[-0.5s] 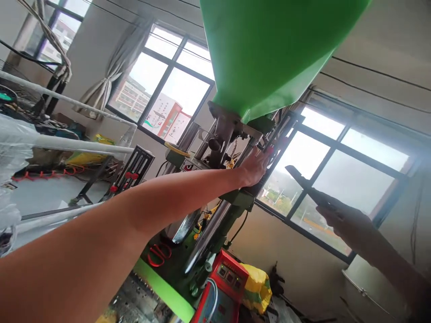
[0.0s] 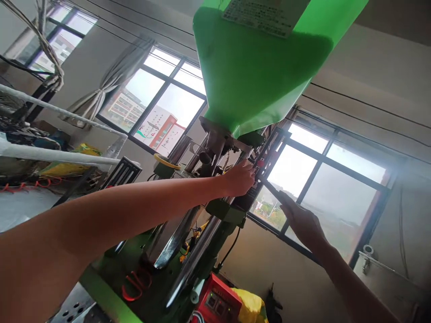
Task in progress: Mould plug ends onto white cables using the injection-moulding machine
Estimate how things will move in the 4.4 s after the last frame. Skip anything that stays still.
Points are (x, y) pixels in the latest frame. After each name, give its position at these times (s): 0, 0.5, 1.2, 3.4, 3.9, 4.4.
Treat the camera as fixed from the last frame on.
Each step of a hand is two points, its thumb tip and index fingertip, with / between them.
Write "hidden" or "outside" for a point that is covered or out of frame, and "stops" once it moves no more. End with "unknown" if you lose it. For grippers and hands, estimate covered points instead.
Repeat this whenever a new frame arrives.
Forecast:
long flat metal bar: (277, 196) (275, 184) (290, 186) outside outside outside
right hand: (284, 205)/(282, 191) (284, 192)/(276, 180) (296, 202)/(296, 187) outside outside/(147, 314) outside/(145, 322)

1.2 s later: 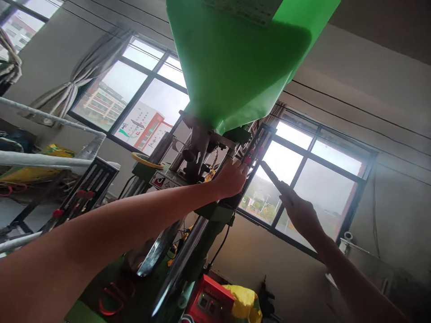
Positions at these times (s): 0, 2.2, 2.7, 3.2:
long flat metal bar: (276, 181) outside outside outside
left hand: (244, 177)/(248, 168) outside unknown
right hand: (283, 196)/(282, 182) outside outside outside

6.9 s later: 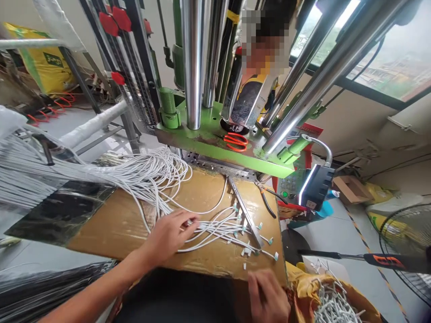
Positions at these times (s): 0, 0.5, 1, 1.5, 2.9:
left hand: (197, 227)/(198, 226) (219, 193)/(224, 188) (226, 205)/(227, 199) (221, 195)/(229, 186) (227, 198)/(232, 200)
right hand: (251, 267)/(247, 265) (254, 235)/(257, 219) (261, 234)/(264, 220) (262, 234)/(264, 221) (260, 234)/(259, 222)

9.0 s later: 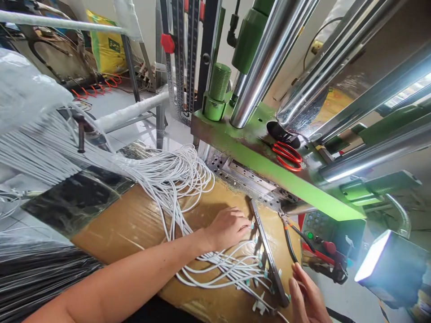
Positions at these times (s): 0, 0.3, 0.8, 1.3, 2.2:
white branched plastic moulding runner: hidden hidden (256, 164) (258, 180) (273, 244)
left hand: (249, 227)/(249, 232) (248, 227)/(249, 232) (235, 177)/(234, 165) (246, 156)/(242, 155) (273, 230)/(267, 235)

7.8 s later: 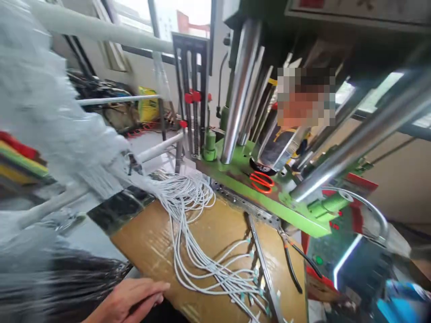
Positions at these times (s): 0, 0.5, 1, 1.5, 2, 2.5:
left hand: (154, 305)/(167, 292) (151, 312)/(167, 301) (177, 263)/(188, 253) (191, 250)/(199, 245) (194, 275)/(203, 246) (217, 272)/(231, 266)

